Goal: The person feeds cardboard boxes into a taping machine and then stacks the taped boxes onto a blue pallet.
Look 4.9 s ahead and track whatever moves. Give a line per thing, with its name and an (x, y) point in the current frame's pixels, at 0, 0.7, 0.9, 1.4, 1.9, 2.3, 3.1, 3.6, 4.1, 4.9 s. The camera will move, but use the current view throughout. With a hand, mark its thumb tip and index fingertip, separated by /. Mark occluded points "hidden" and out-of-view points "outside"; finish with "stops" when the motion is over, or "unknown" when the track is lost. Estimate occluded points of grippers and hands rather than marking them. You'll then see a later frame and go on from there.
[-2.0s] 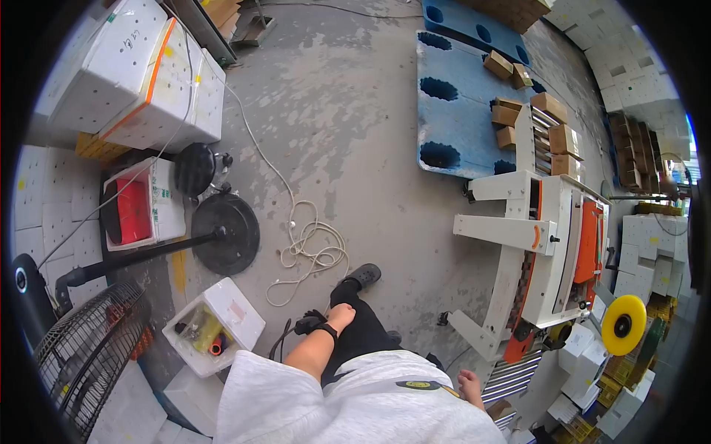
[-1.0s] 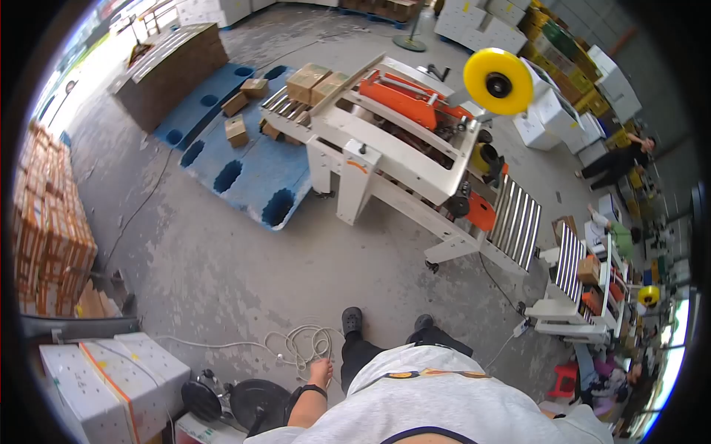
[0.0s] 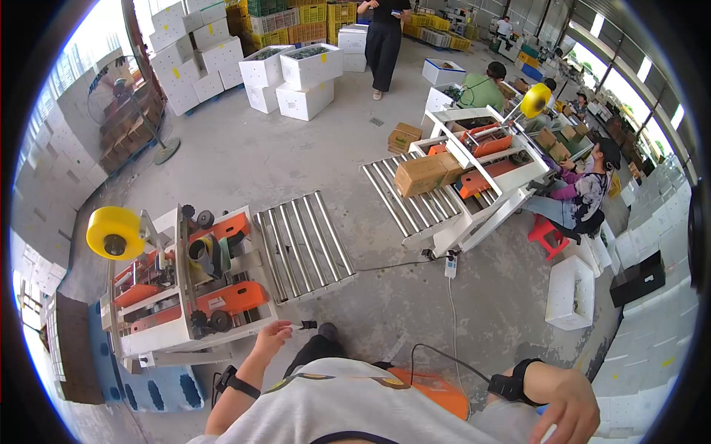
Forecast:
brown cardboard box with green print: (420, 175) (387, 176) (362, 179) (282, 235) (248, 247) (235, 243) hidden hidden hidden hidden
brown cardboard box with green print: (449, 166) (449, 166) (449, 166) (449, 166) (449, 166) (449, 166) (426, 173) (310, 227) (257, 256) hidden
left hand: (288, 331)/(290, 323) (340, 243)/(339, 241) (354, 216)/(335, 204) (286, 250)/(283, 265) (256, 263)/(263, 269) (264, 268)/(270, 271) (332, 230)/(327, 234) (309, 231)/(278, 234) (255, 260)/(262, 267) (324, 273)/(326, 276)
right hand: outside (408, 182)/(389, 161) (386, 177)/(365, 166) (293, 221)/(292, 221) (257, 235)/(259, 232) (249, 237)/(252, 229) (425, 174)/(407, 163) (321, 208)/(301, 187) (254, 235)/(255, 231) (385, 204)/(386, 204)

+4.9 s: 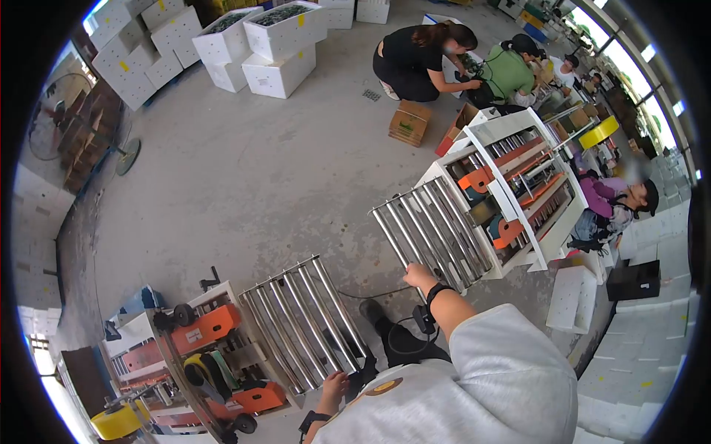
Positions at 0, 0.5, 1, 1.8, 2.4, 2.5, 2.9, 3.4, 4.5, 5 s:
brown cardboard box with green print: hidden hidden hidden (493, 210) (474, 217) (466, 225) (331, 342) (254, 357) hidden hidden
left hand: (342, 373)/(342, 370) (328, 345)/(324, 339) (335, 372)/(335, 370) (342, 365)/(333, 359) (343, 365)/(333, 361) (352, 359)/(340, 350) (344, 363)/(297, 356) (264, 373)/(271, 372) (323, 384)/(322, 380) (340, 355)/(333, 349)
right hand: (407, 277)/(408, 273) (467, 269)/(467, 260) (448, 269)/(450, 255) (439, 285)/(440, 271) (478, 226)/(463, 203) (471, 243)/(452, 212) (351, 336)/(321, 302) (255, 343)/(243, 325) (445, 283)/(445, 271) (429, 287)/(430, 276)

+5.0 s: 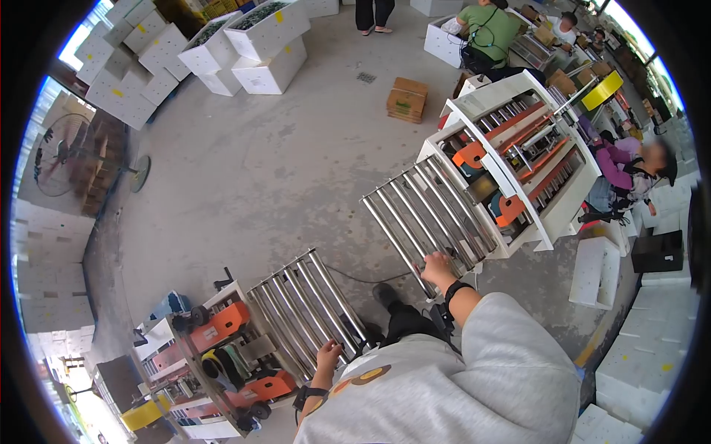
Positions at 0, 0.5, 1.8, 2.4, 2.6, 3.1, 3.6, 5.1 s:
brown cardboard box with green print: hidden hidden (466, 197) (300, 349) (272, 351) (246, 354) hidden hidden
left hand: (338, 344)/(333, 338) (333, 370)/(330, 366) (324, 373)/(321, 370) (302, 366)/(279, 370) (272, 369)/(274, 366) (276, 361)/(291, 356) (337, 371)/(339, 374) (338, 352)/(335, 347)
right hand: (426, 272)/(427, 261) (417, 265)/(425, 251) (473, 219)/(447, 193) (318, 327)/(294, 294) (271, 341)/(270, 327) (256, 335)/(255, 320) (411, 244)/(412, 230) (419, 263)/(428, 258)

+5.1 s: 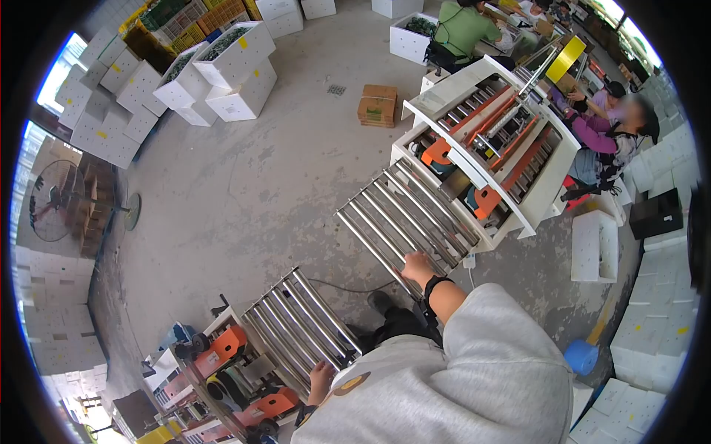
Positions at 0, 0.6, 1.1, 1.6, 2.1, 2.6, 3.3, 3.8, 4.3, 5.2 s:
brown cardboard box with green print: hidden hidden hidden (455, 181) (440, 191) (348, 315) (259, 371) hidden hidden hidden
left hand: (330, 364)/(327, 360) (332, 369)/(325, 363) (335, 369)/(327, 364) (338, 369)/(328, 362) (338, 369)/(331, 366) (347, 343)/(315, 323) (272, 382)/(278, 378) (331, 369)/(336, 368) unknown
right hand: (399, 268)/(409, 262) (408, 273)/(412, 263) (416, 267)/(420, 256) (423, 263)/(425, 251) (441, 197)/(419, 186) (377, 306)/(327, 293) (255, 359)/(253, 347) (294, 335)/(290, 324) unknown

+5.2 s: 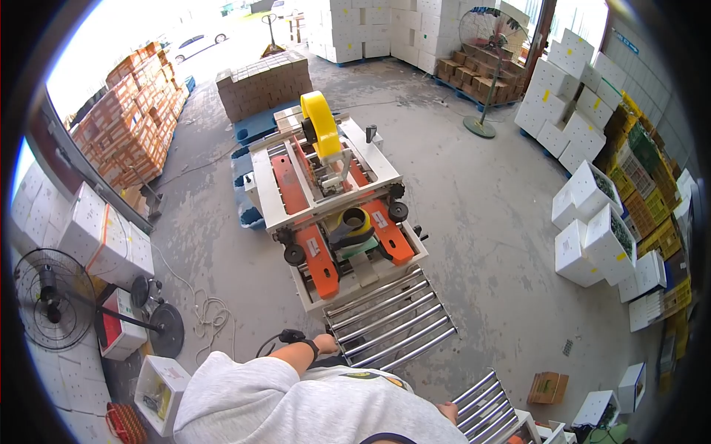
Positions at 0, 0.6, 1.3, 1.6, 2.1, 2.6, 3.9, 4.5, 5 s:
brown cardboard box with green print: hidden hidden hidden hidden (579, 404) (545, 425) (383, 294) (361, 260) hidden
left hand: (337, 350)/(334, 349) (350, 348)/(350, 344) (397, 358)/(399, 358) (595, 443)/outside (551, 442)/outside (553, 440)/outside (367, 308)/(353, 306) (359, 294)/(358, 300) (403, 318)/(427, 340)
right hand: (435, 406)/(444, 405) (439, 402)/(449, 400) (431, 421)/(437, 422) (423, 422)/(432, 422) (426, 423)/(434, 423) outside/(513, 443) (395, 311)/(405, 305) (385, 284)/(397, 284) (400, 322)/(406, 310)

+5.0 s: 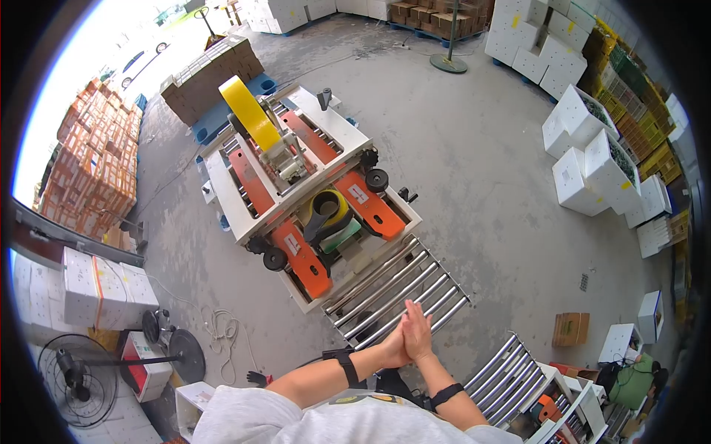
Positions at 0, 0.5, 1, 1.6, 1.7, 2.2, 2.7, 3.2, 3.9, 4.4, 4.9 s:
brown cardboard box with green print: hidden hidden hidden (529, 436) (529, 436) (525, 424) (477, 389) (383, 305) (345, 242) hidden hidden
left hand: (405, 315)/(436, 334) (433, 353)/(435, 346) (392, 364)/(397, 356) (375, 354)/(381, 348) (386, 357)/(391, 350) (413, 381)/(414, 371) (415, 393)/(422, 364) (364, 308)/(353, 302) (362, 290)/(360, 295) (368, 338)/(368, 335) (363, 350)/(363, 345)
right hand: (402, 322)/(407, 304) (467, 383)/(479, 379) (458, 378)/(466, 377) (439, 409)/(447, 408) (446, 412)/(454, 412) (515, 426)/(533, 414) (460, 400)/(482, 368) (401, 309)/(412, 296) (382, 256)/(396, 247) (465, 371)/(476, 365) (460, 399)/(463, 401)

